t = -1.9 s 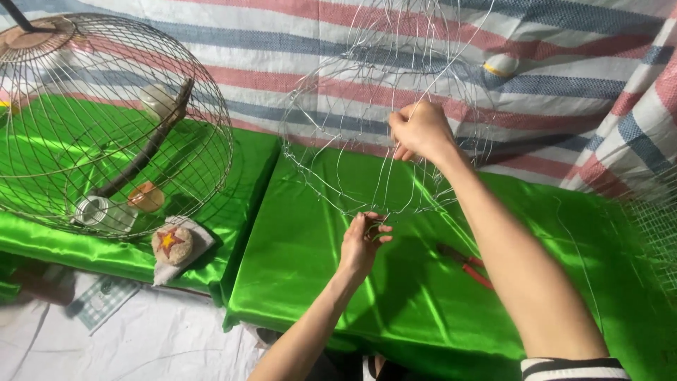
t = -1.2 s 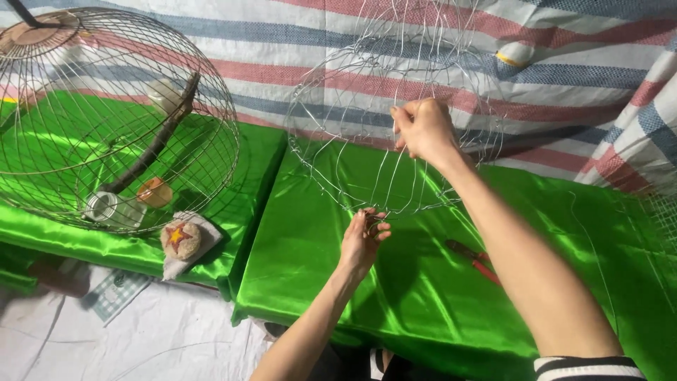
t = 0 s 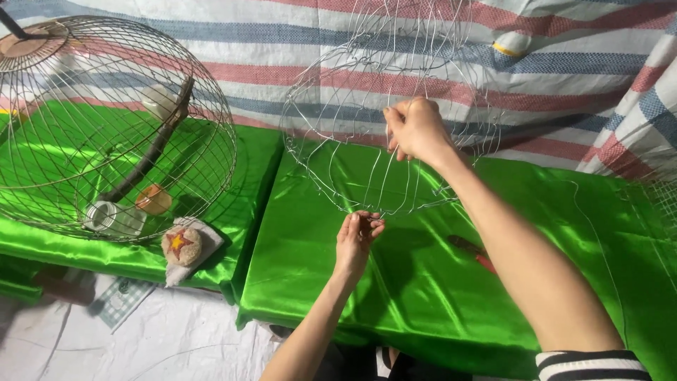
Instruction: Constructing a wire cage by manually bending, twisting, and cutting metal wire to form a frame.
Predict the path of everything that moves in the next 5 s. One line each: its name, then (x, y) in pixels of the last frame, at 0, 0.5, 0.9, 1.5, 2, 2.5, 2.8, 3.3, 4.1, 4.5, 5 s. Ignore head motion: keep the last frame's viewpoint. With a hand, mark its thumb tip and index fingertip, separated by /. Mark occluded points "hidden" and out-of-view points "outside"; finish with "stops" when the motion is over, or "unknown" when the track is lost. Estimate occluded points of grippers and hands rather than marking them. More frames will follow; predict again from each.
left hand: (353, 214)/(365, 213) (367, 186)/(369, 166) (380, 160)/(370, 146) (383, 153)/(376, 135) (379, 160)/(385, 155) (357, 166)/(384, 155) (361, 166)/(378, 161) (383, 187)/(387, 179) (376, 171)/(374, 180) (378, 168)/(375, 178) (379, 144)/(377, 153)
right hand: (390, 114)/(389, 134) (387, 123)/(387, 141) (378, 129)/(378, 141) (395, 124)/(378, 133) (379, 131)/(382, 138) (381, 128)/(390, 119) (385, 121)/(398, 121) (377, 124)/(402, 102) (378, 125)/(398, 116) (426, 147)/(432, 133) (363, 244)/(369, 226)

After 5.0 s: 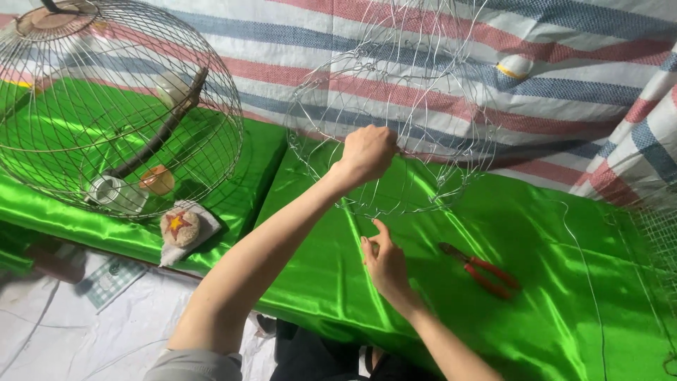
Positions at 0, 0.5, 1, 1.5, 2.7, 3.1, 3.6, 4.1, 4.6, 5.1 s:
silver wire cage frame: (391, 122) (390, 115) (392, 119) (390, 126) (395, 145) stops
left hand: (390, 143)/(387, 152) (393, 129)/(393, 139) (396, 141)/(393, 148) (388, 155)/(391, 164) (393, 204)/(388, 210) (391, 211)/(387, 217) (390, 210)/(385, 215) (387, 209)/(385, 213) (389, 209)/(386, 215) (387, 193)/(385, 204)
right hand: (365, 239)/(372, 223) (364, 221)/(363, 211) (363, 211)/(354, 207) (364, 220)/(356, 216) (447, 138)/(427, 150) (444, 136)/(425, 154) (428, 148)/(413, 152) (416, 151)/(408, 140) (420, 145)/(405, 145) (407, 221)/(402, 222)

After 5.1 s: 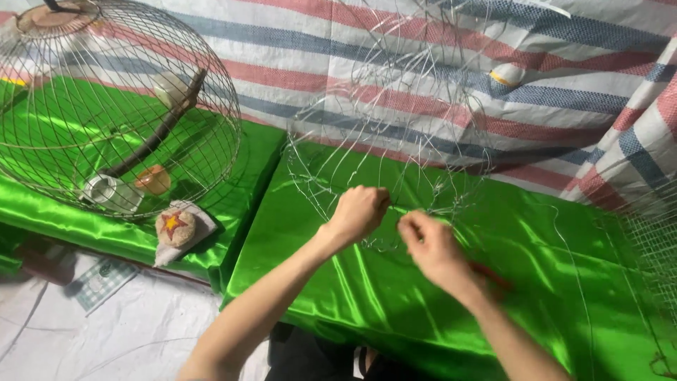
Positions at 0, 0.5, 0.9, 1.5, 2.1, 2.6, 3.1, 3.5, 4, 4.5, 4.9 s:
silver wire cage frame: (389, 148) (391, 140) (391, 142) (390, 141) (391, 140) (392, 137) (393, 136) (394, 135) (389, 138) (386, 145) (388, 155)
left hand: (383, 198)/(382, 210) (391, 182)/(388, 191) (391, 182)/(392, 187) (394, 175)/(392, 183) (395, 178)/(390, 183) (396, 174)/(392, 180) (399, 166)/(397, 169) (399, 166)/(400, 171) (393, 173)/(395, 177) (383, 192)/(382, 196) (387, 207)/(385, 210)
right hand: (403, 226)/(398, 228) (375, 248)/(380, 237) (371, 238)/(369, 233) (369, 234)/(365, 250) (368, 235)/(368, 226) (366, 236)/(373, 222) (363, 247)/(371, 225) (366, 238)/(362, 232) (368, 240)/(364, 236) (392, 287)/(383, 276) (435, 178)/(425, 169)

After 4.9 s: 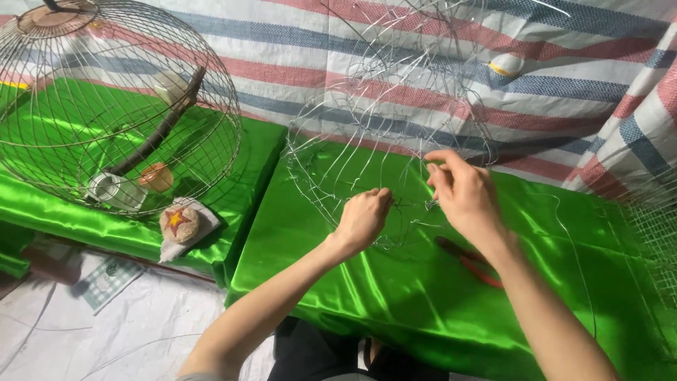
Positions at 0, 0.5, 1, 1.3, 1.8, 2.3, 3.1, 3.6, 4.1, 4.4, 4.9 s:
silver wire cage frame: (388, 148) (391, 149) (392, 151) (391, 139) (395, 127) (393, 126) stops
red-handled pliers: (465, 258) (465, 258) (465, 258) (465, 258) (465, 258) (465, 258) (465, 258) (464, 250) (455, 251) (415, 238) (410, 235)
left hand: (388, 199)/(386, 203) (388, 198)/(386, 204) (390, 199)/(397, 174) (390, 184)/(389, 172) (405, 143)/(389, 122) (404, 138)/(397, 134) (399, 138)/(395, 133) (404, 138)/(399, 131) (396, 136)/(396, 131) stops
right hand: (435, 168)/(425, 159) (413, 184)/(409, 182) (409, 211)/(407, 210) (412, 246)/(413, 246) (395, 224)/(403, 202) (377, 213)/(378, 206) (477, 280)/(479, 257) (480, 280)/(481, 256) (457, 285)/(454, 288) (404, 269)/(405, 249) (391, 266)/(405, 243)

